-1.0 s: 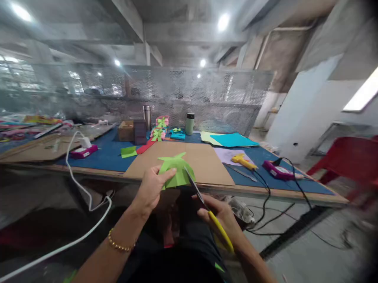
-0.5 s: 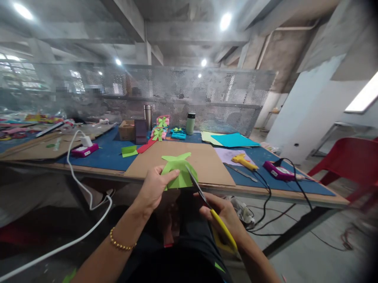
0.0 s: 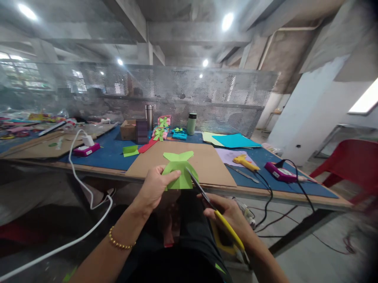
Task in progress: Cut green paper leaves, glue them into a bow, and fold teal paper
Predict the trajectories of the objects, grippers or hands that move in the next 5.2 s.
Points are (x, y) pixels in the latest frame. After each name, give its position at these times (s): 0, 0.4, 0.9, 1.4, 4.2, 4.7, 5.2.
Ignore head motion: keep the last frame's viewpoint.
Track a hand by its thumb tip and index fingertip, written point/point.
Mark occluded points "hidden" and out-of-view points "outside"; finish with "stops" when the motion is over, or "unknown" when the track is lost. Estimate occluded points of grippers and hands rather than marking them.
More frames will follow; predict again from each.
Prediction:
green paper cutout: (179, 171) (179, 171) (183, 173) (184, 173) (153, 135) (173, 134) (184, 134)
left hand: (186, 172)/(183, 171) (185, 173)/(182, 173) (189, 175)/(187, 177) (189, 177)/(187, 179) (147, 139)/(148, 139) (170, 140)/(170, 142) (184, 140)/(185, 141)
right hand: (202, 209)/(198, 200) (204, 211)/(199, 200) (206, 211)/(199, 200) (210, 215)/(203, 206) unknown

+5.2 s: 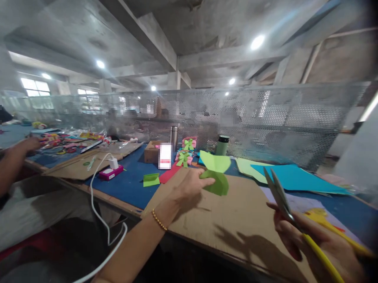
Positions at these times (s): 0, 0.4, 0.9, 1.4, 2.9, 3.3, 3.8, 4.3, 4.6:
green paper cutout: (215, 172) (220, 211) outside outside (225, 253) (223, 252) (224, 253) (225, 256) (225, 257)
left hand: (216, 182)/(217, 183) (224, 208)/(220, 202) outside outside (218, 261)/(213, 266) (218, 260)/(213, 265) (218, 262)/(214, 264) (220, 265)/(217, 263) (220, 265)/(217, 264)

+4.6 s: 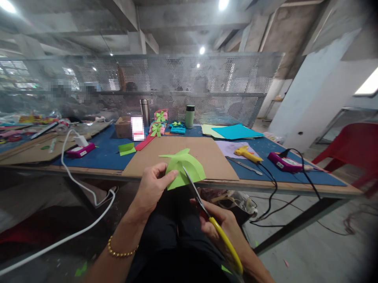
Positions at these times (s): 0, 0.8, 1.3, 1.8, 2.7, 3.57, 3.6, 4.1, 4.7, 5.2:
yellow-handled scissors: (204, 209) (204, 212) (198, 208) (198, 207) (197, 207) (217, 206) (215, 206) (198, 212) (196, 210) (196, 210)
left hand: (180, 171)/(179, 174) (178, 168)/(178, 168) (178, 169)/(177, 174) (178, 170)/(178, 176) (179, 170)/(179, 173) (177, 167)/(177, 167) (177, 167)/(176, 167) (178, 169)/(179, 168) (179, 171)/(180, 172) (179, 171)/(180, 173)
right hand: (200, 226)/(190, 206) (202, 225)/(188, 203) (195, 217)/(184, 202) (193, 215)/(184, 201) (190, 219)/(184, 206) (210, 208)/(204, 198) (208, 211)/(202, 199) (191, 217)/(183, 205) (190, 216)/(183, 206) (189, 215)/(182, 207)

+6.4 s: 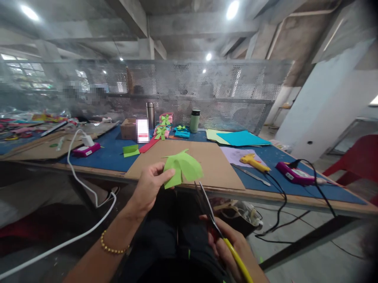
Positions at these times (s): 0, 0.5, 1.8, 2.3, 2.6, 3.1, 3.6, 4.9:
green paper cutout: (182, 167) (183, 175) (186, 175) (186, 173) (187, 174) (186, 171) (187, 175) (188, 175)
yellow-handled scissors: (217, 229) (210, 224) stops
left hand: (178, 170)/(178, 171) (181, 176)/(181, 177) (183, 177)/(182, 180) (182, 175)/(183, 175) (183, 174)/(182, 176) (181, 173)/(182, 175) (183, 176)/(185, 177) (185, 178)/(184, 179)
right hand: (211, 235)/(200, 219) (203, 235)/(194, 218) (206, 239)/(196, 224) (211, 239)/(196, 223) (209, 240)/(195, 221) (209, 238)/(194, 218) (205, 235)/(195, 217) (209, 243)/(195, 223)

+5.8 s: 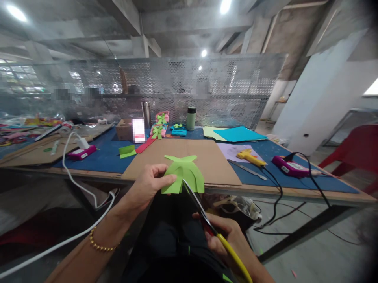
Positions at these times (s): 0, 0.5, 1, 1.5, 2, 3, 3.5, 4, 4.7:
green paper cutout: (183, 173) (182, 174) (193, 180) (197, 185) (197, 185) (201, 190) (194, 183) (199, 204) (195, 213)
yellow-handled scissors: (210, 225) (210, 229) (224, 193) (223, 195) (224, 196) (226, 200) (229, 207) (233, 203) (229, 199)
left hand: (179, 177)/(180, 179) (178, 176)/(177, 178) (189, 182)/(188, 183) (194, 188)/(195, 188) (195, 191)/(194, 191) (198, 193)/(199, 190) (189, 187)/(189, 186) (192, 213)/(187, 221) (184, 227)/(180, 236)
right hand: (208, 243)/(192, 222) (206, 247)/(194, 226) (213, 198)/(209, 179) (200, 196)/(201, 187) (201, 199)/(203, 192) (202, 203)/(203, 197) (211, 210)/(211, 205) (222, 207)/(216, 191) (206, 203)/(211, 181)

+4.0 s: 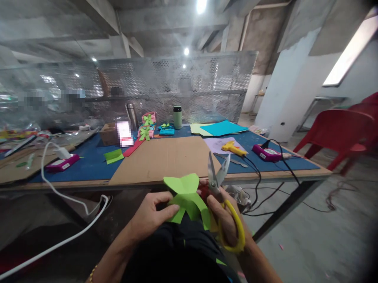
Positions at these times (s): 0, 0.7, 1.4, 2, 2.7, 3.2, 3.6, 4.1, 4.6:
green paper cutout: (187, 197) (184, 206) (183, 203) (180, 201) (180, 199) (184, 183) (178, 185) (154, 179) (156, 184)
yellow-handled scissors: (217, 191) (213, 189) (209, 188) (209, 185) (195, 182) (210, 180) (204, 187) (193, 220) (191, 218)
left hand: (180, 206)/(177, 215) (174, 221)/(171, 229) (173, 212)/(179, 206) (182, 200)/(184, 195) (170, 199)/(166, 196) (182, 189)/(187, 195) (176, 189)/(177, 190) (151, 185)/(152, 189) (153, 189)/(154, 189)
right hand: (207, 196)/(202, 182) (193, 195)/(197, 175) (190, 193)/(194, 173) (191, 194)/(194, 174) (181, 194)/(179, 179) (189, 179)/(195, 169) (183, 189)/(193, 173) (186, 231)/(182, 212) (181, 228)/(178, 210)

